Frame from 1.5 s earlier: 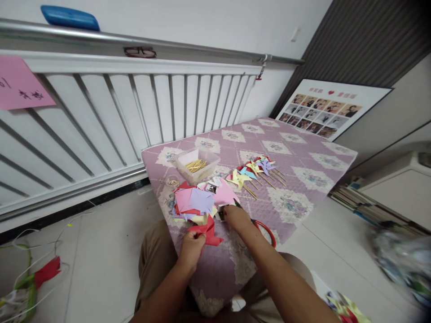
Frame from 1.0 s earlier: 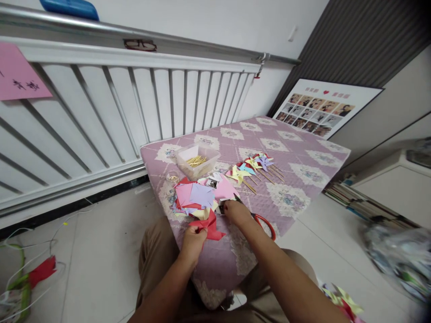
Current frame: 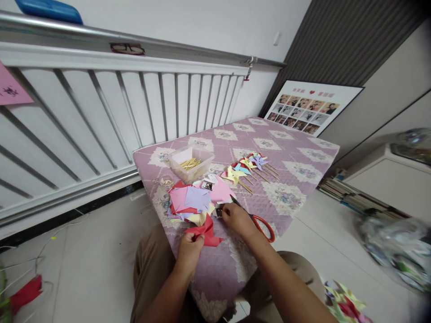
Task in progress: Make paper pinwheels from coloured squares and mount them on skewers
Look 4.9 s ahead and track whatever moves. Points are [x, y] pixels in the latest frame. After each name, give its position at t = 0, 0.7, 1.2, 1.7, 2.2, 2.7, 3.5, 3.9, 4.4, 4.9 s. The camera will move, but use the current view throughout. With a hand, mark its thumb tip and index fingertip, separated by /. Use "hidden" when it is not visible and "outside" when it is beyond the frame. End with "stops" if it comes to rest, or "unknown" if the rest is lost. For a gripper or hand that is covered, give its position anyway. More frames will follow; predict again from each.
small metal pin: hidden [227, 229] [225, 229] [228, 234] [230, 240] [215, 240] [208, 240] stops
left hand: [204, 234]/[204, 233] [203, 235]/[203, 239] [204, 235]/[202, 244] [206, 234]/[206, 237] [207, 236]/[207, 241] stops
right hand: [224, 212]/[223, 216] [231, 228]/[228, 230] [228, 230]/[225, 230] [235, 231]/[235, 236] [232, 235]/[233, 241] [218, 242]/[215, 245] [212, 241]/[210, 245] [213, 240]/[210, 243] [212, 240]/[213, 248] [212, 240]/[213, 244]

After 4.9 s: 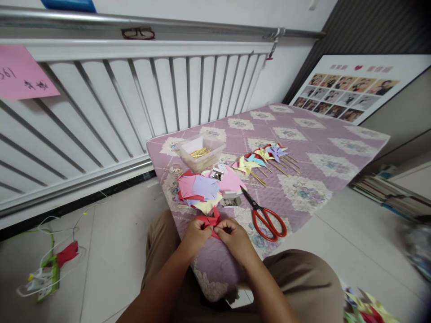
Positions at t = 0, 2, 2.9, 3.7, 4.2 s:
red paper pinwheel: [211, 223] [220, 230] stops

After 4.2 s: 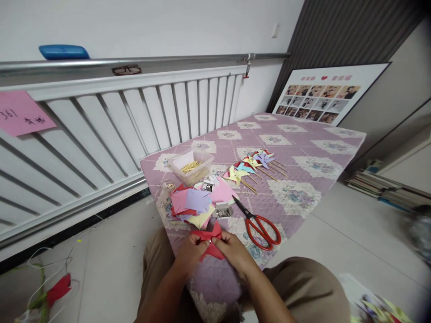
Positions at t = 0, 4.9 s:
red paper pinwheel: [209, 241] [209, 259]
left hand: [209, 242]/[213, 242] [205, 260]/[206, 261]
right hand: [210, 239]/[210, 242] [215, 207]/[215, 211]

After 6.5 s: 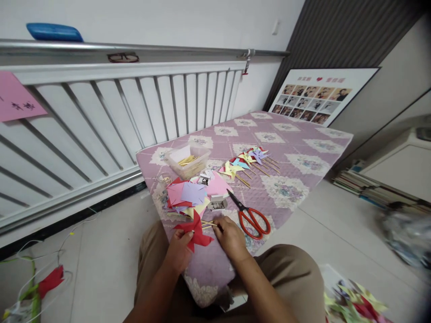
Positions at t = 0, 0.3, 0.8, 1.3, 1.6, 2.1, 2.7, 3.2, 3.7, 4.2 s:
red paper pinwheel: [194, 231] [193, 225] [190, 227] [190, 230] [204, 237] [206, 247] [198, 263] [195, 265] [195, 264] [193, 262]
wooden skewer: [213, 225] [216, 226] [216, 233] [224, 243] [226, 237] [225, 262] [209, 266] stops
pair of wooden skewers: [207, 223] [215, 235] stops
left hand: [194, 230]/[191, 230] [194, 224]/[191, 222] [191, 226]/[188, 223] [190, 229]/[188, 226] [206, 236]/[205, 233] [207, 246]/[207, 247] [195, 256]/[194, 258] [195, 258]/[190, 259] [196, 258]/[189, 259] [196, 254]/[190, 258]
right hand: [215, 225]/[213, 226] [219, 228]/[216, 229] [222, 234]/[220, 238] [222, 242]/[223, 246] [224, 237]/[224, 240] [217, 243]/[218, 250] [201, 259]/[210, 268] [199, 262]/[208, 271] [200, 262]/[207, 270] [205, 264]/[209, 273]

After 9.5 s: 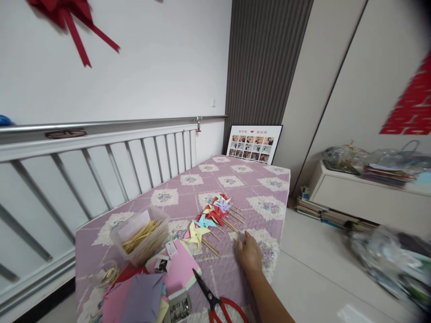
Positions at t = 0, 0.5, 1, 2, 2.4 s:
right hand: [241, 240]/[245, 232] [230, 266]/[237, 254] [226, 272]/[227, 263] outside/[181, 322] outside

